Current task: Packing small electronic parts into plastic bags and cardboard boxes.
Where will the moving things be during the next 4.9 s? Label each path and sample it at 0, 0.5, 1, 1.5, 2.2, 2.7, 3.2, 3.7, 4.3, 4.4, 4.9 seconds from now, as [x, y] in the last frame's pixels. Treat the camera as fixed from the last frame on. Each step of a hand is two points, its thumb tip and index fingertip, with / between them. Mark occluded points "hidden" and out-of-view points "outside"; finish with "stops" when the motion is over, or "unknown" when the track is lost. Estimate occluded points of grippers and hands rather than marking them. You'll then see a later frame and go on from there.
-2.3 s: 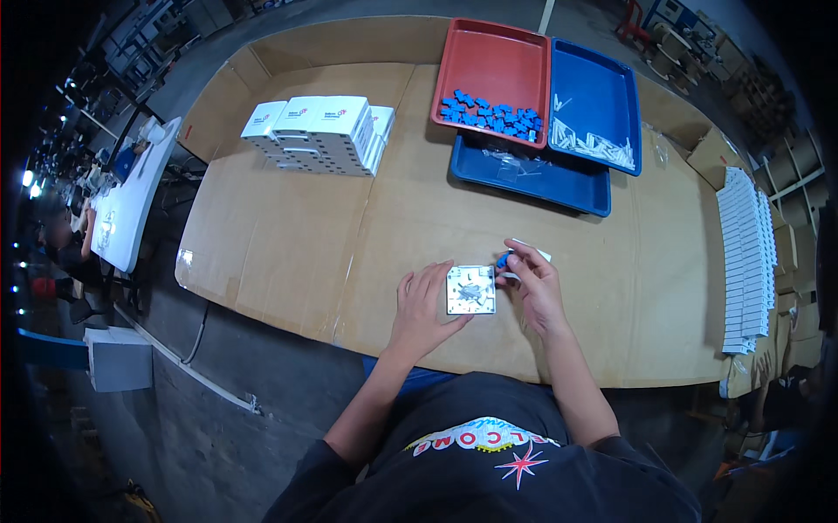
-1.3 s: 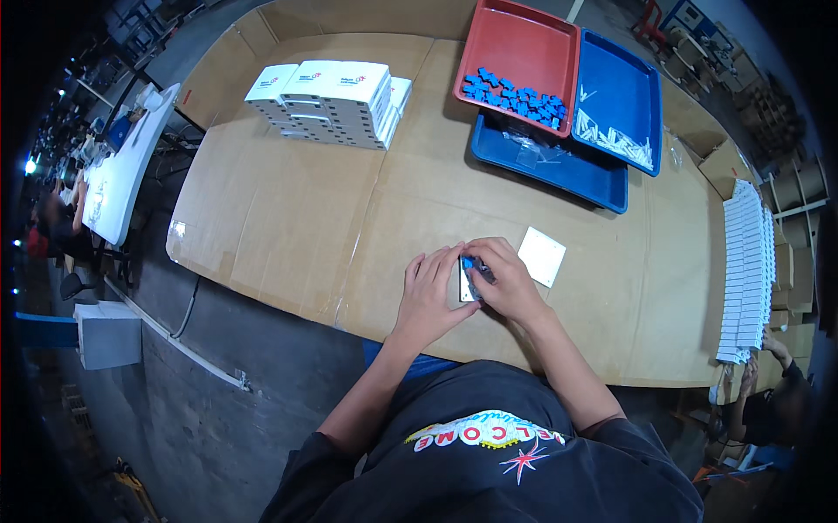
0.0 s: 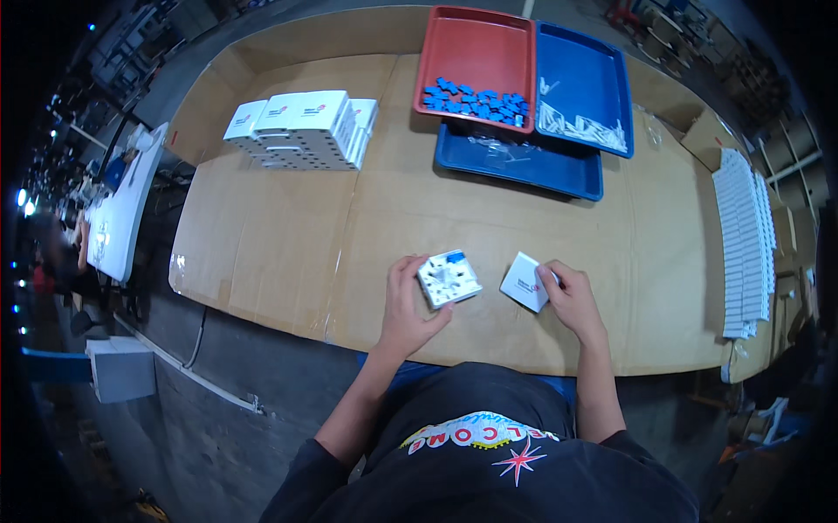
white plastic case base: [449, 278] [437, 293] [479, 304] [475, 305] [472, 307] [475, 308] [460, 311] [477, 301] [478, 303] stops
white case lid with logo: [526, 281] [526, 277] [504, 278] [493, 292] [480, 297] [475, 295] [477, 313] [499, 287] [481, 287] [479, 290] [475, 289]
small blue connector: [456, 258] [457, 314] [502, 321] stops
left hand: [448, 305]/[428, 262] [412, 278]/[448, 259] [455, 274]/[499, 275] [448, 276]/[491, 273] [449, 276]/[486, 276] [451, 275]/[487, 278] [443, 270]/[487, 274] [449, 269]/[491, 268] stops
right hand: [535, 279]/[534, 278] [516, 298]/[525, 257] [513, 284]/[489, 255] [497, 304]/[478, 271] [480, 294]/[466, 280] [480, 294]/[465, 279] [474, 333]/[465, 290] [517, 286]/[487, 255] [492, 293]/[475, 264] [486, 297]/[472, 268] [487, 293]/[467, 275]

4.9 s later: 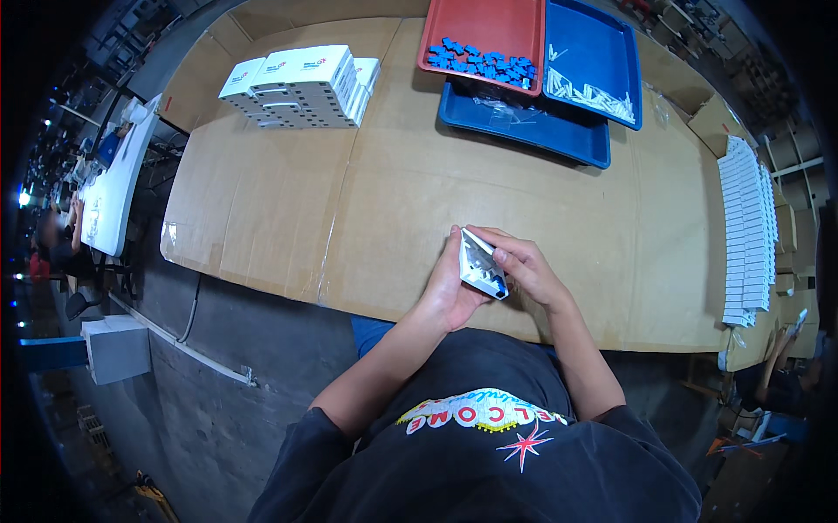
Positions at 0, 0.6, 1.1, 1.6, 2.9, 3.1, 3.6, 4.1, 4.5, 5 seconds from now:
white plastic case base: [479, 271] [478, 277] [457, 277] [485, 274] [504, 258] [501, 265] [500, 268] [500, 268] [483, 254] [490, 252]
white case lid with logo: [481, 243] [475, 249] [474, 273] [485, 276] [505, 269] [504, 277] [502, 279] [500, 278] [485, 264] [492, 273]
left hand: [453, 229]/[490, 233] [451, 234]/[489, 241] [444, 234]/[482, 235] [481, 264]/[489, 238] [496, 283]/[493, 238] [494, 289]/[494, 249] [490, 289]/[493, 256] [490, 288]/[493, 255] [482, 277]/[475, 247] [436, 254]/[468, 239]
right hand: [492, 252]/[471, 234] [484, 257]/[465, 240] [467, 303]/[457, 245] [514, 282]/[508, 226] [508, 283]/[513, 246] [510, 287]/[512, 251] [506, 292]/[509, 258] [505, 287]/[510, 259] [514, 264]/[525, 224] [513, 269]/[509, 251]

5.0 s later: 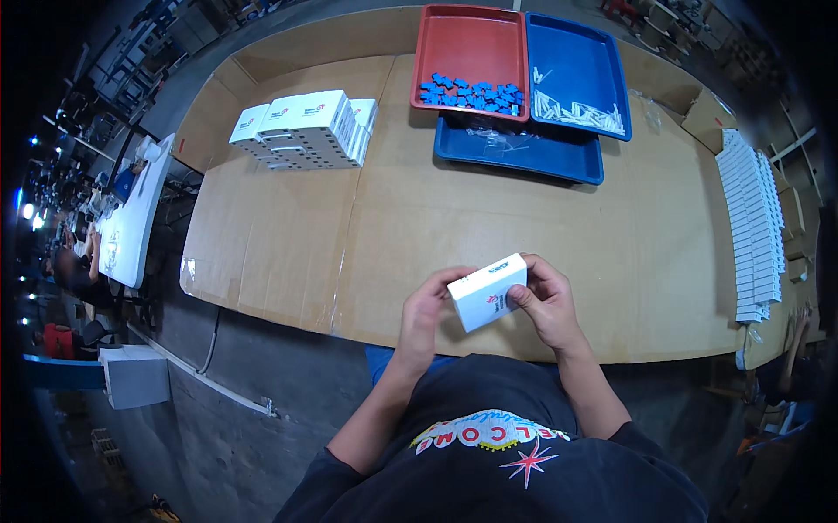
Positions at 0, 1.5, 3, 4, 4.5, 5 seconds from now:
white plastic case base: [487, 278] [755, 329] hidden hidden hidden hidden
white case lid with logo: [490, 298] [753, 330] hidden hidden hidden hidden
left hand: [435, 283]/[467, 268] [654, 368]/[669, 346] [656, 373]/[668, 343] [610, 357]/[620, 337] [388, 295]/[375, 280] [387, 310]/[377, 297]
right hand: [509, 293]/[506, 276] [767, 342]/[766, 321] [788, 231]/[788, 228] [675, 309]/[673, 299] [611, 201]/[607, 186] [377, 83]/[375, 80]

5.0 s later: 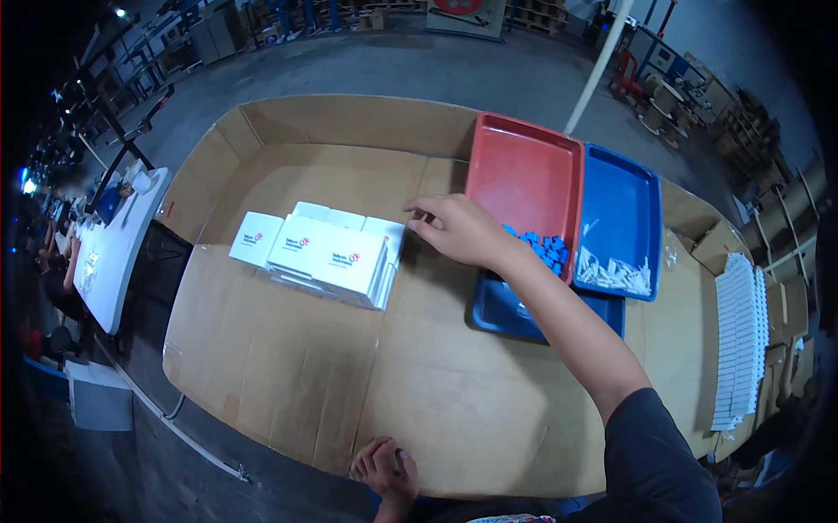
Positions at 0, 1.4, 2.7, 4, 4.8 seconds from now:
white plastic case with logo: [385, 235] [423, 217] [535, 431] [477, 407] [469, 416]
left hand: [401, 454]/[393, 445] [403, 452]/[398, 446] [535, 430]/[541, 415] [487, 422]/[469, 376] [473, 426]/[455, 378]
right hand: [419, 225]/[415, 214] [446, 207]/[453, 175] [544, 478]/[541, 413] [484, 449]/[490, 408] [475, 441]/[475, 409]

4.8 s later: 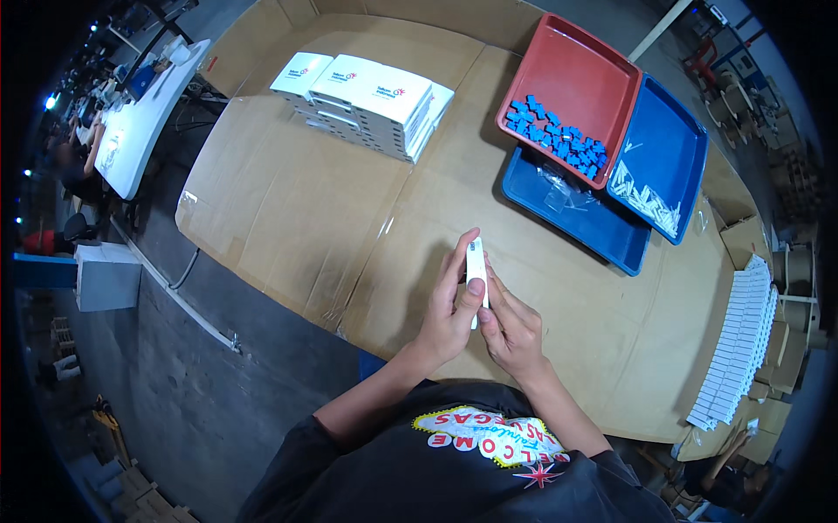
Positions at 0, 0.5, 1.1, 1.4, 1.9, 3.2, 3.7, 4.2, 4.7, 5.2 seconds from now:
white plastic case with logo: [477, 280] [479, 280] [504, 293] [515, 310] [517, 314] [539, 319] [517, 286] [507, 278] [517, 279] [523, 288]
left hand: [481, 281]/[473, 232] [475, 280]/[474, 235] [516, 334]/[501, 241] [514, 370]/[515, 260] [507, 349]/[521, 268] [518, 279]/[545, 293] [518, 278]/[518, 255] [496, 262]/[511, 261] [511, 261]/[524, 264] [520, 275]/[530, 277]
right hand: [477, 309]/[486, 271] [484, 310]/[488, 274] [498, 308]/[512, 263] [511, 323]/[527, 274] [520, 323]/[525, 282] [525, 352]/[550, 293] [548, 315]/[550, 273] [519, 312]/[530, 280] [526, 312]/[540, 281] [539, 317]/[544, 289]

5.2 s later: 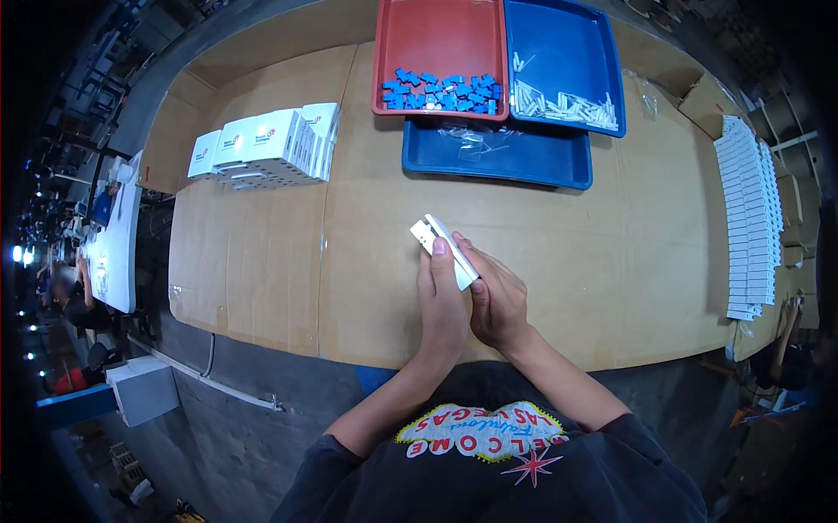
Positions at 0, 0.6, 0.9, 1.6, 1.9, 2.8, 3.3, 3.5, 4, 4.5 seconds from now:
white plastic case with logo: [445, 252] [435, 252] [457, 254] [440, 249] [437, 252] [442, 268] [450, 255] [440, 251] [469, 281] [436, 263]
left hand: [431, 242]/[458, 238] [443, 262]/[409, 214] [471, 280]/[414, 210] [412, 278]/[419, 211] [404, 279]/[416, 209] [433, 309]/[428, 228] [452, 283]/[438, 215] [447, 268]/[433, 209] [426, 240]/[484, 243] [413, 254]/[430, 224]
right hand: [472, 275]/[465, 244] [477, 264]/[456, 243] [470, 264]/[456, 241] [449, 291]/[456, 243] [448, 294]/[453, 243] [443, 285]/[448, 241] [461, 263]/[452, 237] [475, 264]/[468, 233] [451, 324]/[453, 250] [457, 274]/[469, 226]

